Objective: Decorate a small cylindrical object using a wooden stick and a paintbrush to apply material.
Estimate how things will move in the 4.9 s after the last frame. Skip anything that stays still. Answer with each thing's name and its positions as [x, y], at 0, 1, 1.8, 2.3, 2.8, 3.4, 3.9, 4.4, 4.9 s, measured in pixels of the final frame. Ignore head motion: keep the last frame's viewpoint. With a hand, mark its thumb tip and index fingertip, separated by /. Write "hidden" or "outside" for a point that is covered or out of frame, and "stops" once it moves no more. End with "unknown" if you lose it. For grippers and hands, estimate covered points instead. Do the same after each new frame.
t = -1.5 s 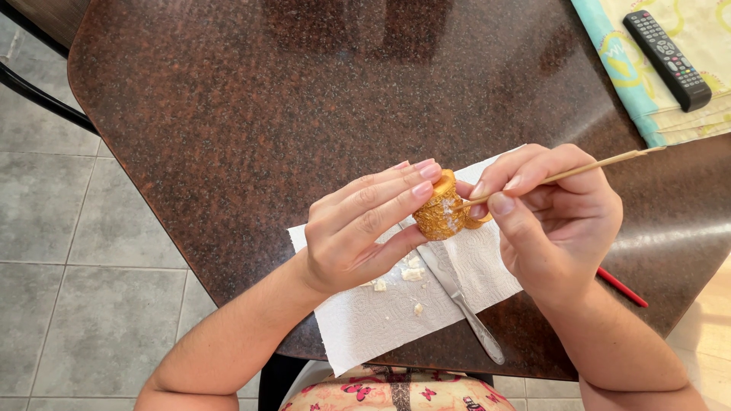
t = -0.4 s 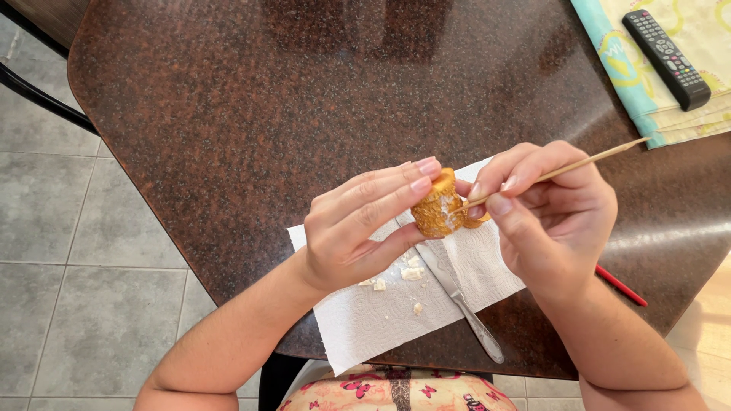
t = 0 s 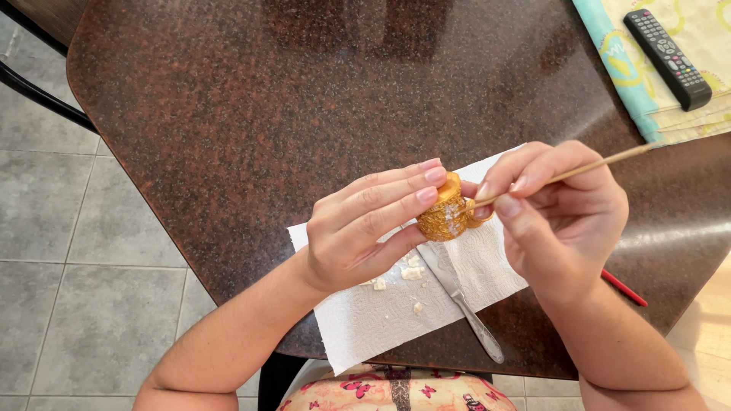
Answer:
gold textured cylinder: [443, 209] [440, 206] [439, 206] [440, 206] [432, 194] [438, 200] [437, 194] [441, 231] [440, 226]
thin wooden stick: [560, 176] [567, 197] [564, 194] [562, 190] [560, 206] [447, 266] [454, 259] stops
red-handled paintbrush: [613, 282] [613, 282] [613, 282] [613, 282] [613, 282] [613, 282] [613, 282] [626, 271] [560, 329]
left hand: [430, 228]/[433, 197] [434, 231]/[426, 187] [437, 231]/[425, 185] [438, 231]/[425, 187] [427, 218]/[419, 178] [431, 220]/[430, 181] [436, 217]/[419, 169] [420, 248]/[439, 233] [413, 252]/[437, 237]
right hand: [501, 197]/[523, 194] [503, 198]/[525, 202] [499, 196]/[519, 198] [497, 193]/[517, 198] [513, 206]/[512, 206] [440, 265]/[440, 271] [530, 253]/[529, 252] [638, 256]/[648, 252] [612, 304]/[606, 287]

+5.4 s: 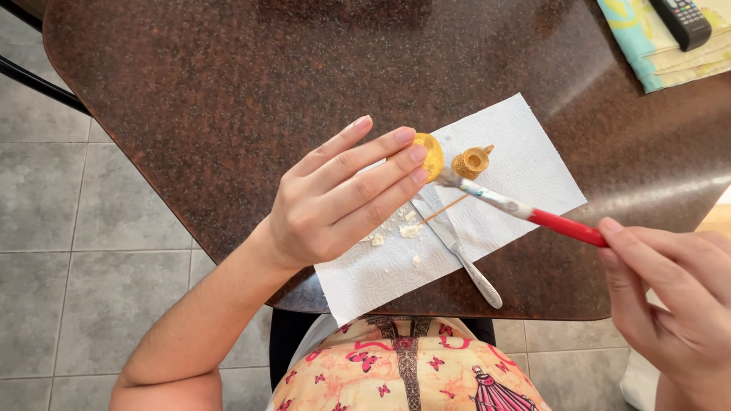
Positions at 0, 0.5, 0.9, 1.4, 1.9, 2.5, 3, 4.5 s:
gold textured cylinder: [429, 159] [423, 161] [419, 160] [415, 160] [418, 160] [408, 155] [404, 151] [355, 175]
red-handled paintbrush: [546, 219] [526, 223] [521, 225] [527, 224] [532, 224] [518, 215] [503, 226] [562, 165]
left hand: [402, 188]/[429, 171] [402, 189]/[421, 175] [394, 191]/[416, 172] [400, 185]/[400, 177] [410, 187]/[408, 176] [426, 171]/[443, 160] [418, 163]/[432, 156] [355, 191]/[335, 167]
right hand: [613, 241]/[610, 227] [597, 242]/[594, 227] [587, 245]/[582, 231] [589, 246]/[594, 228] [597, 247]/[596, 234] [583, 246]/[583, 225] [565, 256]/[562, 230] [578, 175]/[581, 160]

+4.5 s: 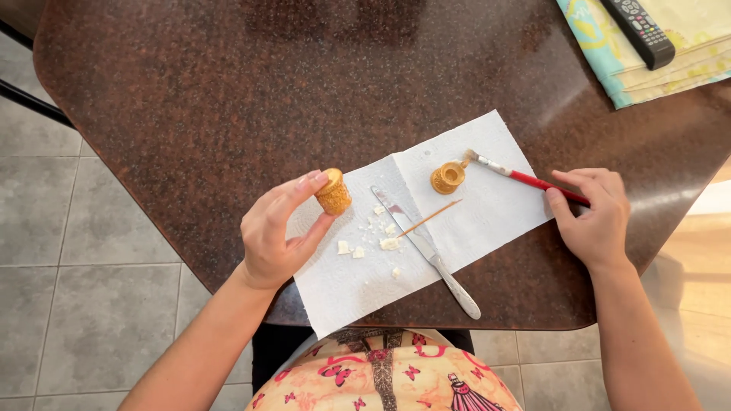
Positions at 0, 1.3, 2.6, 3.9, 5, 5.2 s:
gold textured cylinder: [332, 192] [333, 198] [388, 140] [394, 182] [385, 174] [385, 174]
thin wooden stick: [429, 218] [391, 225] [449, 142] [473, 106] [461, 114] [459, 114]
red-handled paintbrush: [532, 182] [566, 184] stops
left hand: [334, 207]/[312, 185] [339, 210]/[320, 187] [391, 181]/[337, 101] [401, 219]/[383, 161] [405, 206]/[377, 149] [404, 206]/[378, 150]
right hand: [554, 190]/[556, 175] [403, 230]/[400, 224] [414, 177]/[407, 180] [449, 159]/[451, 152] [431, 156]/[437, 146] [430, 158]/[436, 149]

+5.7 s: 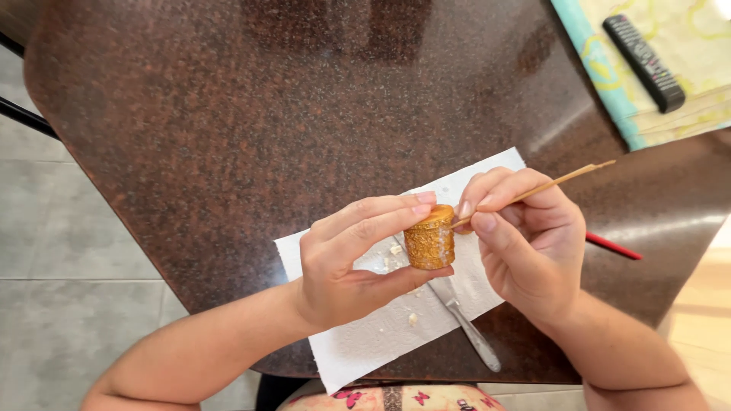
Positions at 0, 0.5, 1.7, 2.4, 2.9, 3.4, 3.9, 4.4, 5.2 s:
gold textured cylinder: [429, 239] [426, 240] [467, 223] [468, 232] [470, 235] [467, 225] [461, 213] stops
thin wooden stick: [531, 193] [528, 194] [614, 174] [615, 185] [623, 188] [631, 194] [627, 201] [619, 189] [619, 241]
left hand: [449, 270]/[426, 215] [444, 270]/[423, 212] [481, 272]/[460, 186] [480, 283]/[460, 196] [484, 283]/[464, 202] [479, 272]/[464, 195] [478, 256]/[460, 186] [478, 246]/[462, 184] [478, 249]/[465, 186]
right hand: [479, 220]/[487, 213] [477, 221]/[486, 214] [533, 202]/[543, 195] [525, 216]/[538, 207] [527, 216]/[541, 210] [524, 217]/[538, 215] [516, 216]/[533, 209] [512, 214]/[524, 205] [526, 236]/[552, 240]

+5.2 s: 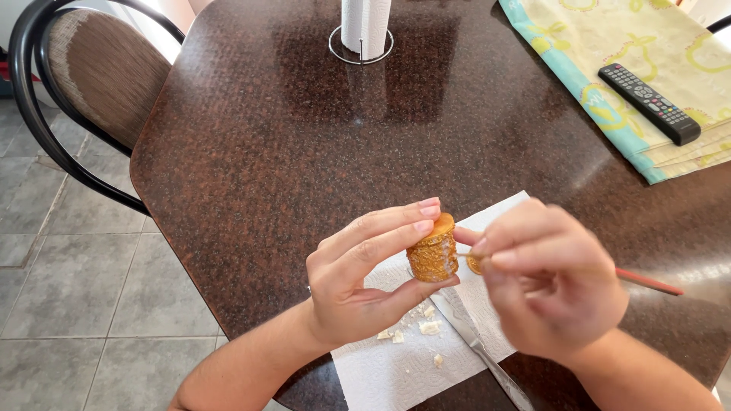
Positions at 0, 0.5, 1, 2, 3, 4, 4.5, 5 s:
thin wooden stick: [560, 265] [581, 321] [564, 331] [545, 342] [558, 221] [555, 221] [555, 224] [557, 228]
left hand: [453, 279]/[428, 228] [451, 286]/[428, 232] [451, 284]/[427, 231] [448, 281]/[423, 227] [442, 279]/[426, 228] stops
right hand: [490, 266]/[507, 267] [482, 285]/[504, 288] [471, 289]/[494, 291] [464, 295]/[488, 294] [491, 243]/[504, 239] [480, 244]/[491, 238] [480, 243]/[491, 240] [478, 249]/[488, 247]

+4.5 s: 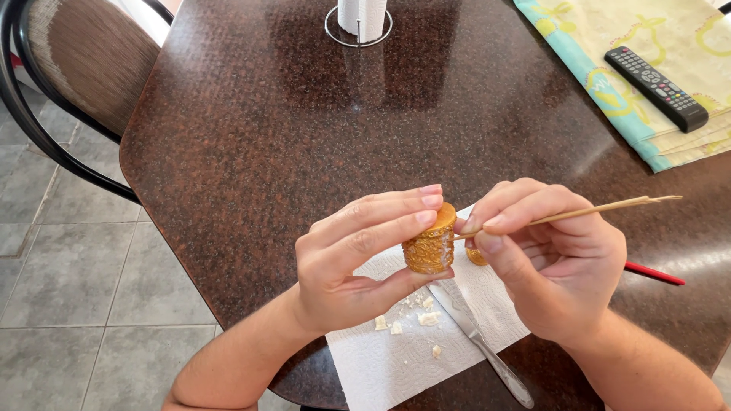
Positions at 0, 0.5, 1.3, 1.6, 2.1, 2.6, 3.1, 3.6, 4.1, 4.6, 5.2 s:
thin wooden stick: [564, 216] [567, 221] [573, 249] [572, 247] [574, 246] [572, 244] [582, 240] [563, 205] [561, 204] [571, 217] [563, 219]
left hand: [442, 273]/[429, 222] [439, 273]/[429, 222] [451, 279]/[425, 217] [452, 282]/[425, 220] [450, 279]/[427, 220] [450, 280]/[429, 222] [443, 271]/[434, 227] [438, 271]/[435, 229] [440, 271]/[436, 226] [441, 282]/[429, 226] [451, 284]/[428, 222]
right hand: [483, 236]/[495, 233] [482, 242]/[493, 240] [493, 248]/[502, 245] [491, 246]/[504, 246] [493, 244]/[504, 244] [490, 249]/[498, 247] [494, 250]/[507, 246] [489, 234]/[500, 228] [487, 234]/[497, 226] [495, 237]/[507, 231] [492, 232]/[501, 228]

